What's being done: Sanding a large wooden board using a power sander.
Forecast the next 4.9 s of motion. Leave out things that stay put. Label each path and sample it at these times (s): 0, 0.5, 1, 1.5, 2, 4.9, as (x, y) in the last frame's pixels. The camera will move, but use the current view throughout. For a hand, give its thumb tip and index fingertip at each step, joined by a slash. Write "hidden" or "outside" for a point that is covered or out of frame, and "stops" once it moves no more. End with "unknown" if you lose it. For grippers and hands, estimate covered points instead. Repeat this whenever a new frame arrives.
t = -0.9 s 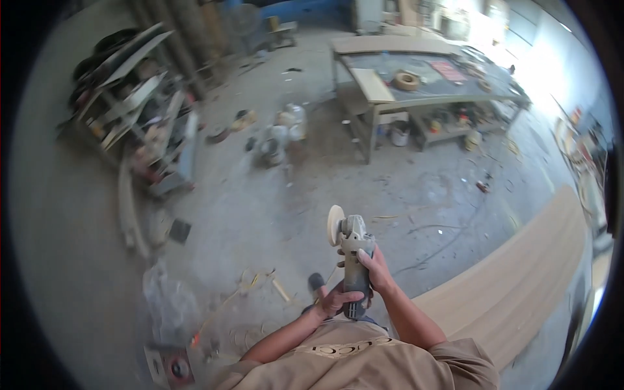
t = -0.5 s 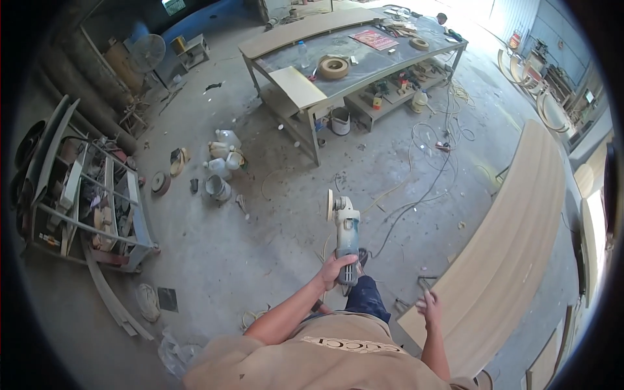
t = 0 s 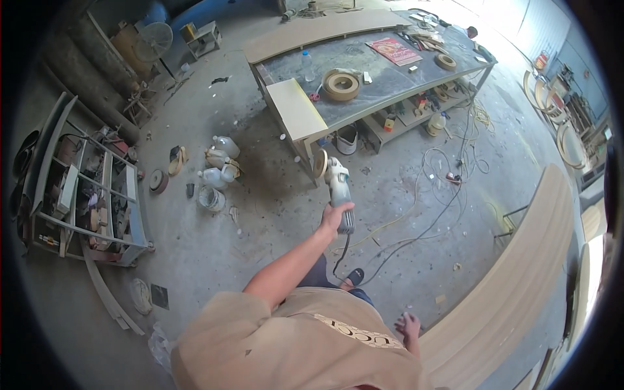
handheld angle grinder with sanding disc: (338, 189) (327, 109) (311, 100) (332, 101) stops
left hand: (351, 203)/(348, 204) (346, 128)/(330, 132) (328, 122)/(317, 125) (390, 165)/(393, 166) (403, 200)/(430, 197) unknown
right hand: (405, 313)/(406, 311) (389, 323)/(391, 323) (363, 278)/(362, 283) (401, 191)/(422, 198) (329, 314)/(329, 320) outside

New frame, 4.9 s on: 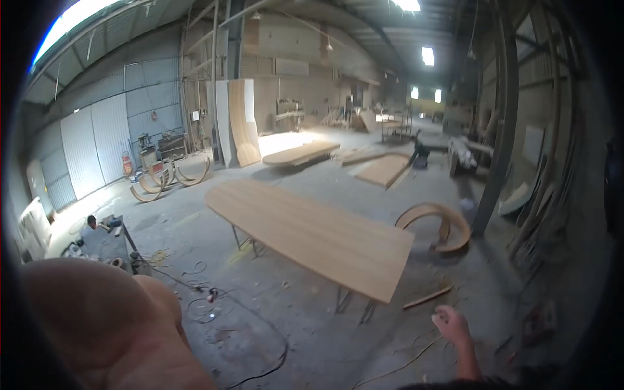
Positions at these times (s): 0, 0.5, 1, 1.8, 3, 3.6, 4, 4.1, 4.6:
right hand: (433, 319)/(438, 311) outside outside outside (443, 367)/(442, 370) (437, 336)/(435, 341) (407, 258)/(409, 252) (400, 259)/(401, 255) (407, 294)/(404, 290)

